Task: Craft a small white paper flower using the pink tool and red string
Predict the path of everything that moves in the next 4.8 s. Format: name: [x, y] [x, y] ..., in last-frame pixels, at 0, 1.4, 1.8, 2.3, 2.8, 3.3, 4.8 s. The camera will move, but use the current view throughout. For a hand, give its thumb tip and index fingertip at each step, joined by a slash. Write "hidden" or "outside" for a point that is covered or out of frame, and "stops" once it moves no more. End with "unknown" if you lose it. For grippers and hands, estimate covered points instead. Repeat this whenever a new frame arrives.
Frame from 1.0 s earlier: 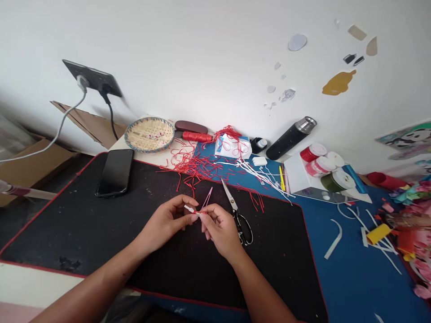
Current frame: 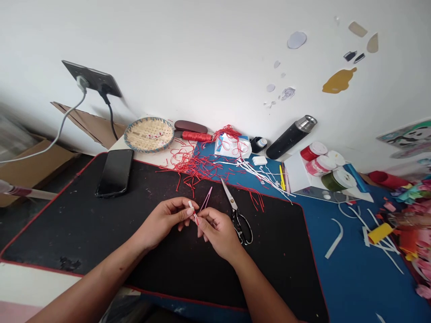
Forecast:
white paper bundle tied with red string: [194, 212] [180, 203] [176, 200] [177, 200] [178, 202] [179, 203] [181, 206]
pink curved tweezers: [206, 199] [200, 208] [197, 212] [208, 213] [202, 222] [198, 223] [205, 224]
left hand: [197, 208]/[198, 210] [182, 198]/[184, 202] [178, 193]/[181, 198] [178, 194]/[181, 198] [178, 196]/[182, 200] [180, 198]/[184, 200] [181, 203]/[185, 204]
right hand: [196, 217]/[194, 223] [208, 203]/[202, 204] [200, 212]/[199, 212] [209, 216]/[207, 215] [196, 227]/[197, 221] [191, 225]/[187, 222] [189, 222]/[187, 216]

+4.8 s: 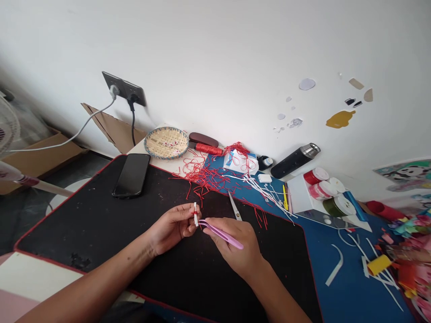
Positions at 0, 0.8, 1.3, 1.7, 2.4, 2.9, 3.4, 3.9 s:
white paper bundle tied with red string: [196, 214] [196, 215] [196, 216] [196, 215] [198, 218] [201, 223] [205, 234] [207, 235]
left hand: [197, 212]/[199, 213] [197, 213]/[199, 212] [198, 214]/[199, 214] [198, 213]/[199, 214] [200, 214]/[200, 216] [205, 218]/[204, 223] [210, 229]/[206, 234] [214, 231]/[209, 240]
right hand: [205, 230]/[202, 224] [204, 231]/[199, 224] [202, 231]/[200, 225] [202, 231]/[200, 225] [201, 233]/[200, 229] [205, 231]/[201, 236] [206, 233]/[209, 243] [208, 235]/[214, 243]

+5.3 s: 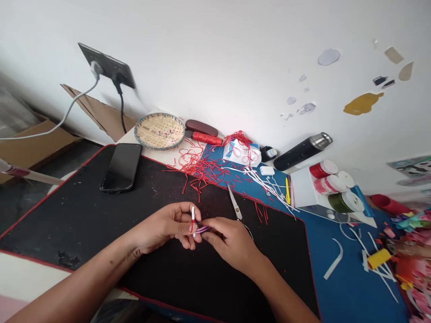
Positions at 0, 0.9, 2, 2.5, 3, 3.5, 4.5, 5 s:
white paper bundle tied with red string: [194, 221] [196, 229] [198, 225] [199, 221] [193, 209] [193, 213] [194, 218] [196, 222]
pink curved tweezers: [203, 230] [208, 267] [218, 247] [220, 237] [223, 234] [219, 240] [226, 222] [222, 223]
left hand: [202, 230]/[198, 222] [205, 231]/[201, 231] [208, 228]/[203, 229] [210, 225]/[204, 223] [201, 209]/[199, 210] [201, 211]/[199, 213] [202, 216]/[201, 217] [203, 221]/[204, 223]
right hand: [203, 233]/[197, 229] [196, 250]/[200, 268] [206, 236]/[204, 240] [213, 242]/[207, 239] [214, 236]/[211, 236] [211, 238]/[207, 234] [212, 225]/[208, 224] [207, 227]/[204, 226]

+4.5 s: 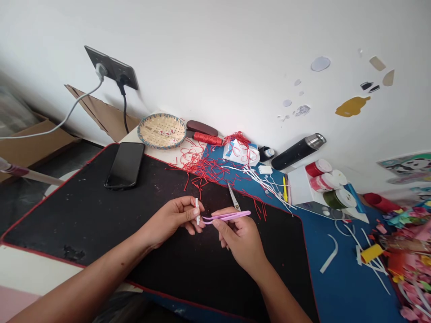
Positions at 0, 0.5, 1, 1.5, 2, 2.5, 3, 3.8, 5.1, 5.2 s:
pink curved tweezers: [227, 216] [223, 217] [222, 219] [221, 225] [229, 216] [217, 226] [213, 223] [218, 223] [214, 226] [214, 226]
left hand: [205, 209]/[203, 212] [206, 214]/[206, 217] [207, 214]/[206, 219] [206, 214]/[204, 219] [204, 207]/[200, 213] [205, 212]/[197, 214] [209, 219]/[200, 219] [205, 212]/[194, 212] [209, 218]/[199, 219] [209, 219]/[199, 218]
right hand: [214, 219]/[210, 219] [209, 220]/[206, 220] [208, 220]/[204, 224] [208, 225]/[202, 225] [217, 218]/[214, 221] [206, 223]/[208, 233] [202, 223]/[202, 226] [207, 219]/[208, 224] [203, 226]/[201, 227] [204, 225]/[202, 227]

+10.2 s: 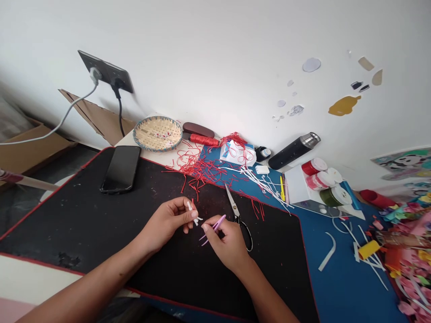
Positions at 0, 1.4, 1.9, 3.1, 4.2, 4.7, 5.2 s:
white paper bundle tied with red string: [193, 214] [197, 218] [196, 215] [196, 216] [192, 206] stops
pink curved tweezers: [213, 229] [199, 220] [199, 220] [199, 220] [199, 220] [196, 221] [200, 227]
left hand: [204, 215]/[194, 214] [201, 217]/[196, 220] [205, 215]/[197, 217] [205, 218]/[198, 218] [196, 206]/[194, 207] stops
right hand: [206, 225]/[203, 232] [203, 221]/[202, 227] [204, 219]/[203, 228] [203, 219]/[202, 229] [197, 226]/[199, 225] [197, 224]/[194, 225] [197, 226]/[198, 227]

